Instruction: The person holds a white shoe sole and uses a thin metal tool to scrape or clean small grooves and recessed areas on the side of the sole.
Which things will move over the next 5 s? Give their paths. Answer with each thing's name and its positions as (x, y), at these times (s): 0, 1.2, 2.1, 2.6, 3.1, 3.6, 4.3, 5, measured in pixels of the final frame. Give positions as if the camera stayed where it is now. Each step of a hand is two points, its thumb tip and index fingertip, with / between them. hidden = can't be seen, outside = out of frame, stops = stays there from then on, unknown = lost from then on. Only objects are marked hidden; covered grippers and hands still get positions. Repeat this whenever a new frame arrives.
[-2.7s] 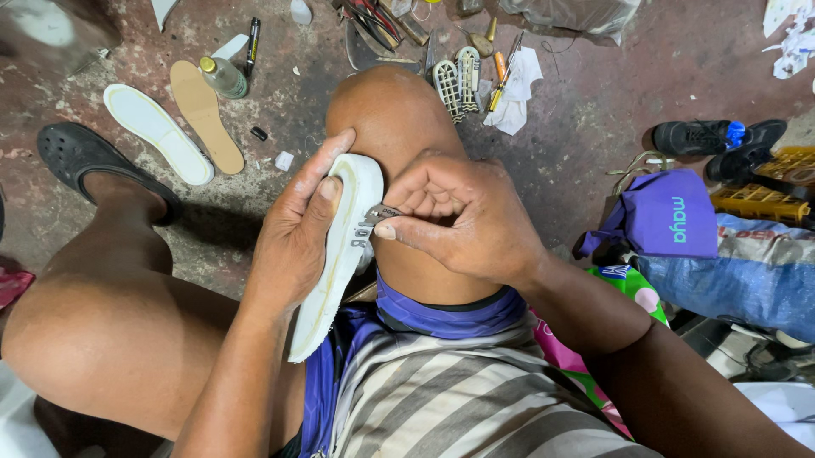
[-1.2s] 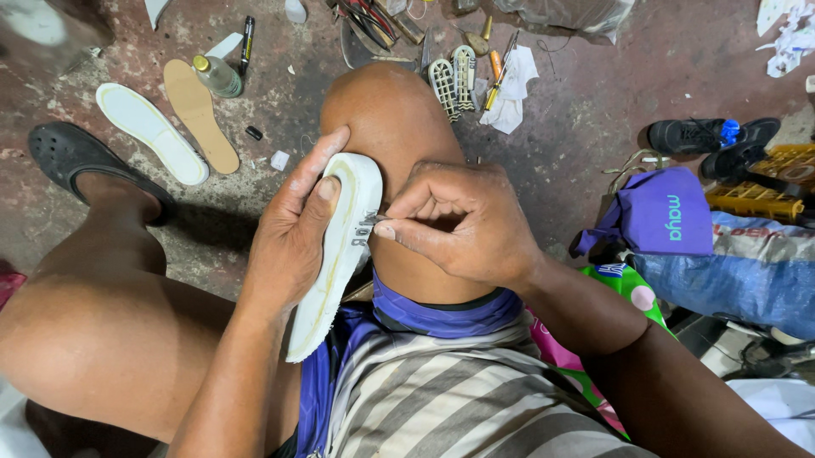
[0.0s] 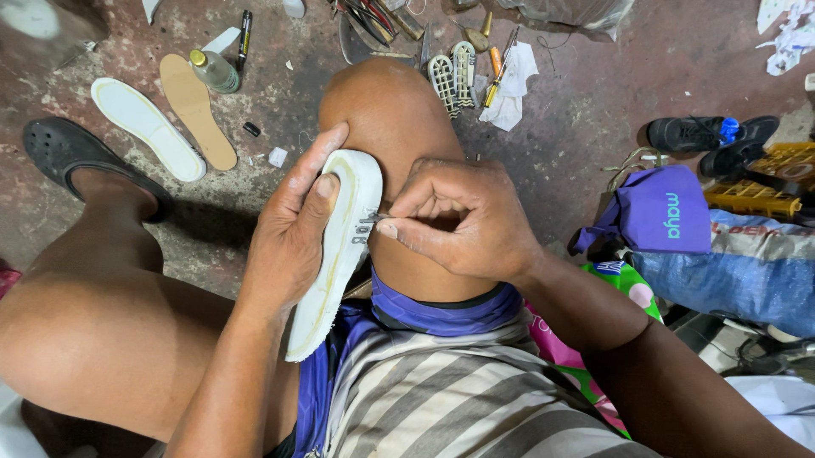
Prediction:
white shoe sole with dark side lettering: (335, 253) (334, 254) (333, 254) (333, 254) (297, 294) (269, 279) outside outside
thin metal scraping tool: (378, 218) (376, 219) (371, 219) (372, 217) (320, 188) (315, 150) (162, 283) (140, 297)
left hand: (334, 180)/(338, 135) (331, 181)/(342, 137) (333, 179)/(341, 135) (331, 178)/(340, 133) (333, 210)/(365, 198) (309, 401)/(304, 378) outside/(62, 240) outside/(41, 243)
right hand: (389, 228)/(404, 223) (388, 231)/(398, 220) (380, 228)/(389, 218) (383, 227)/(393, 216) (330, 196)/(344, 181) (328, 165)/(345, 152) (158, 282)/(161, 265) (153, 299)/(147, 286)

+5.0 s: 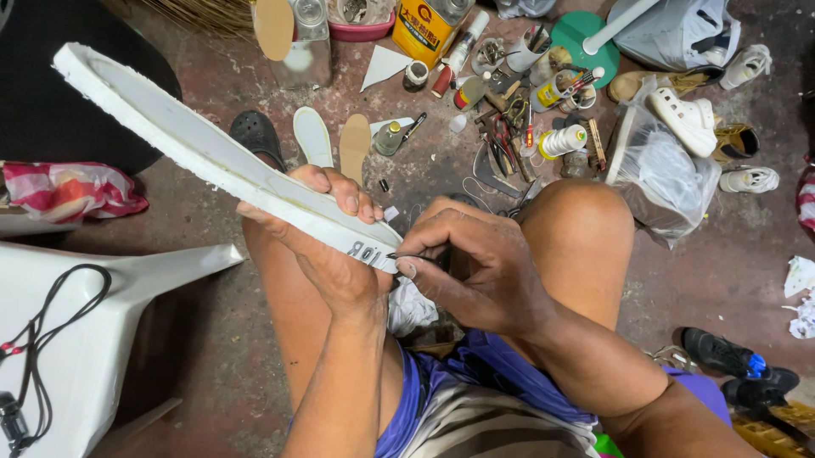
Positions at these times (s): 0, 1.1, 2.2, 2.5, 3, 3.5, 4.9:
white shoe sole with dark side lettering: (229, 168) (241, 156) (240, 143) (248, 143) (243, 150) (253, 144) (246, 168)
thin metal scraping tool: (397, 256) (394, 241) (393, 238) (393, 237) (388, 236) (390, 238) (418, 211)
left hand: (241, 220)/(323, 191) (250, 203)/(323, 184) (262, 199)/(327, 181) (266, 199)/(329, 181) (261, 200)/(322, 182) (267, 197)/(329, 180) (246, 212)/(319, 188)
right hand: (404, 262)/(408, 251) (396, 251)/(400, 241) (405, 248)/(400, 235) (405, 247)/(398, 234) (398, 246)/(393, 233) (403, 247)/(395, 236) (420, 225)/(423, 217)

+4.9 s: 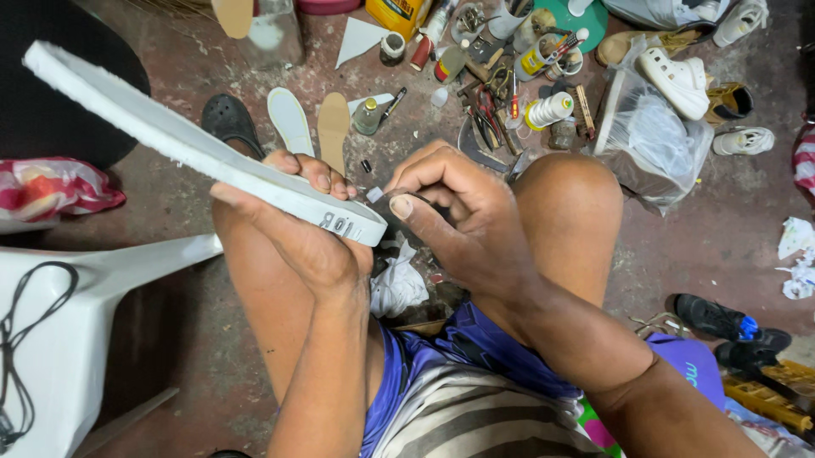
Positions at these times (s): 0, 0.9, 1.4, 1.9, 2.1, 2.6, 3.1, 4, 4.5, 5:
white shoe sole with dark side lettering: (210, 155) (428, 309) (440, 282) (428, 279) (436, 279) (442, 279) (441, 280) (434, 282) stops
thin metal scraping tool: (393, 193) (547, 114) (488, 132) (503, 243) (492, 259) (484, 257) (480, 259) (472, 257) stops
left hand: (213, 202)/(292, 174) (452, 276)/(454, 235) (435, 210)/(461, 204) (459, 208)/(484, 209) (464, 211)/(489, 209) (468, 209)/(491, 207) (470, 214)/(491, 211) (466, 215)/(488, 216) stops
right hand: (396, 208)/(399, 200) (555, 127)/(544, 120) (488, 147)/(489, 146) (509, 248)/(511, 243) (506, 268)/(504, 261) (492, 267)/(501, 261) (490, 267)/(499, 259) (482, 266)/(490, 255) stops

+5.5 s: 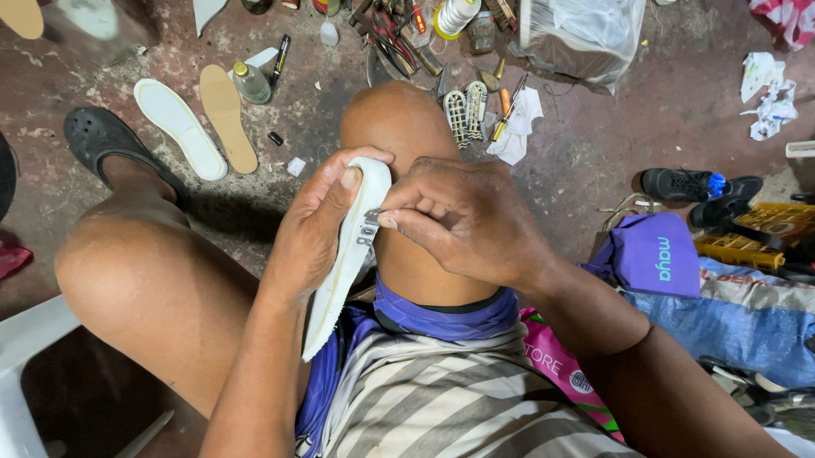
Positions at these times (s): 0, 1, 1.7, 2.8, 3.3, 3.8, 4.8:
left hand: (355, 174)/(386, 160) (357, 177)/(386, 162) (348, 170)/(384, 161) (337, 170)/(379, 162) (338, 172)/(379, 162) (339, 171)/(378, 161) (346, 172)/(378, 160)

